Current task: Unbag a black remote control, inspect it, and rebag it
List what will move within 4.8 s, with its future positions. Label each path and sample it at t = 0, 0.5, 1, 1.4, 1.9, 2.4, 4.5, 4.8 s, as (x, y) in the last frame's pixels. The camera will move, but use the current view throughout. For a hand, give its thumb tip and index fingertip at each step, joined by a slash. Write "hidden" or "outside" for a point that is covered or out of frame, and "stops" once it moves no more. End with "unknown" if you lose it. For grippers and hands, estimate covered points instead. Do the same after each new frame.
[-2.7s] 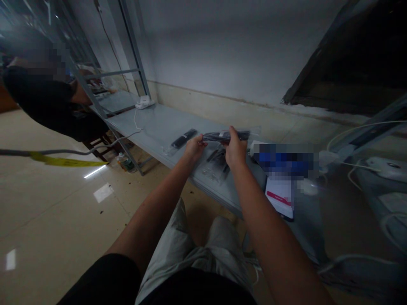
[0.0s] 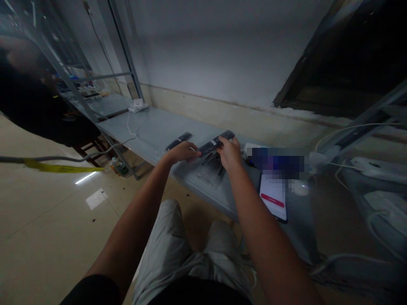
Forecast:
black remote control: (216, 142) (208, 150) (208, 152) (207, 152) stops
clear plastic bag: (215, 144) (206, 153) (206, 155) (205, 155) (202, 156) stops
black remote control: (179, 141) (179, 141) (179, 141) (179, 141) (178, 141) (183, 145) (204, 134) (201, 135)
clear plastic bag: (177, 142) (177, 142) (177, 142) (177, 142) (176, 144) (181, 149) (210, 129) (215, 125)
left hand: (202, 154)/(198, 156) (203, 158)/(199, 145) (200, 160)/(204, 152) (202, 160)/(205, 154) (192, 145)/(188, 139) (186, 149)/(182, 141) (195, 143)/(195, 139) (194, 142)/(191, 134)
right hand: (219, 137)/(225, 135) (214, 142)/(216, 143) (221, 141)/(219, 139) (222, 143)/(221, 140) (223, 143)/(223, 140) (226, 140)/(226, 138) unknown

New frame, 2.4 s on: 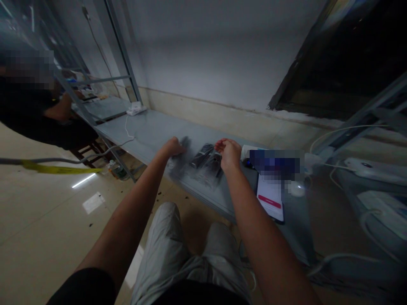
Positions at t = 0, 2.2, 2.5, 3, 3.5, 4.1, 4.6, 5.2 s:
black remote control: (181, 147) (202, 137) (198, 138) (199, 137) (181, 130) (198, 133) (206, 141) (209, 143)
clear plastic bag: (179, 152) (207, 132) (212, 128) (217, 128) (224, 129) (221, 139) (218, 143) (221, 147)
left hand: (184, 151)/(180, 143) (193, 145)/(192, 141) (192, 145)/(188, 137) (188, 145)/(187, 137) (184, 136)/(178, 137) (199, 142)/(190, 137) (206, 149)/(196, 140) (203, 144)/(195, 139)

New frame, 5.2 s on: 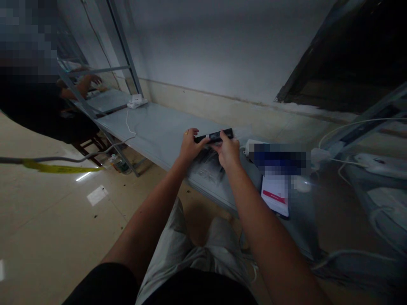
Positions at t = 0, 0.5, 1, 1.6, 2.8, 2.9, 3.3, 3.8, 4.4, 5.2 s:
clear plastic bag: (227, 141) (231, 142) (231, 142) (232, 142) (237, 142) (237, 142) (242, 139) (243, 139) (244, 138) (237, 137)
black battery cover: hidden hidden hidden (199, 137) (195, 128) (199, 131) (201, 137) (201, 136) hidden hidden
left hand: (207, 138)/(199, 133) (203, 134)/(197, 138) (201, 136)/(198, 141) (202, 135)/(199, 136) (195, 129)/(196, 136) (201, 135)/(197, 135) (206, 143)/(201, 135) (206, 141)/(202, 134) (199, 134)/(197, 144) (196, 132)/(195, 137)
right hand: (221, 131)/(222, 131) (231, 129)/(230, 130) (230, 130)/(229, 131) (233, 129)/(230, 130) (234, 131)/(234, 132) (234, 131)/(233, 132) (233, 129)/(232, 131) (233, 128)/(232, 130) (235, 127)/(232, 130) (235, 130)/(228, 130)

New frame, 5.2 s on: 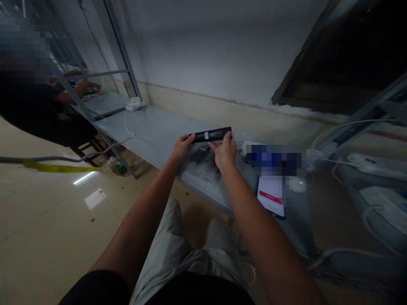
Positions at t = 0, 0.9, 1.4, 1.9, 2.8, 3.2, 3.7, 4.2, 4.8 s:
black remote control: (210, 136) (183, 137) (187, 138) (193, 135) (203, 135) (208, 136) (216, 135) (224, 133) (227, 136)
clear plastic bag: (233, 138) (227, 133) (227, 135) (229, 135) (232, 136) (233, 136) (233, 136) (227, 133) (223, 137)
left hand: (193, 133)/(192, 139) (168, 134)/(169, 135) (172, 132)/(173, 136) (180, 131)/(175, 136) (186, 132)/(187, 133) (188, 133)/(190, 134) (192, 134)/(194, 136) (197, 137)/(198, 140) (191, 136)/(191, 138)
right hand: (231, 131)/(224, 131) (243, 131)/(236, 124) (230, 131)/(232, 126) (220, 133)/(225, 128) (213, 135)/(220, 130) (214, 135)/(219, 132) (214, 134)/(216, 134) (206, 137)/(208, 138) (227, 131)/(229, 132)

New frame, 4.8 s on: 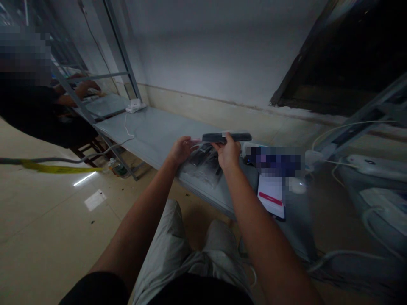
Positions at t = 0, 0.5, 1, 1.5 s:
black remote control: (226, 137) (218, 139) (210, 140) (209, 147)
clear plastic bag: (223, 138) (210, 145) (208, 144) (206, 152)
left hand: (190, 138)/(191, 140) (198, 140)/(198, 141) (206, 148)/(206, 141) (207, 155)/(209, 148)

